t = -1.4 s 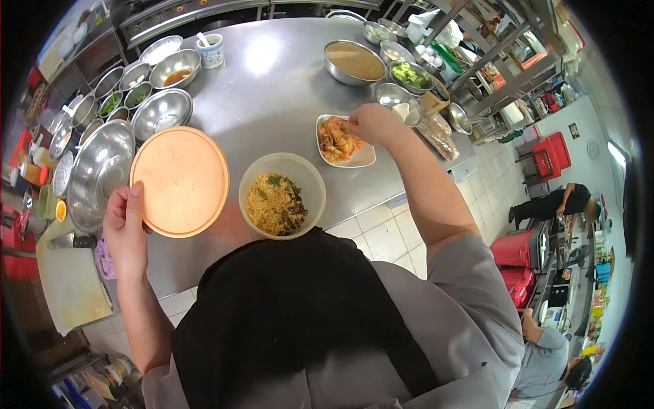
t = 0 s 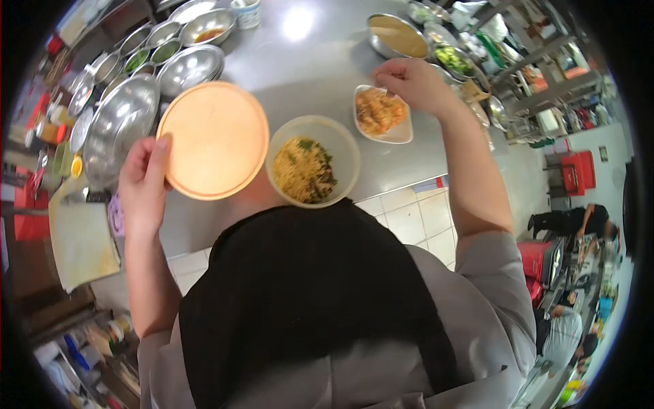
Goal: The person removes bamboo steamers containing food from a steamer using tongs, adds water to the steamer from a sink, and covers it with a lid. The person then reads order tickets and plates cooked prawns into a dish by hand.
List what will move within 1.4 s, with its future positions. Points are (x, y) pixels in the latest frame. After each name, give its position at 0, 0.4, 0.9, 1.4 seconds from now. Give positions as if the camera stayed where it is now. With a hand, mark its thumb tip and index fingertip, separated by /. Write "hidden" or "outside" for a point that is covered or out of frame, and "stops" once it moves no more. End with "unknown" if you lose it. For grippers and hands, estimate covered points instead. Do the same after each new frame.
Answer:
right hand: (382, 82)/(378, 82) (299, 180)/(296, 170) (381, 108)/(381, 98) (386, 109)/(383, 106)

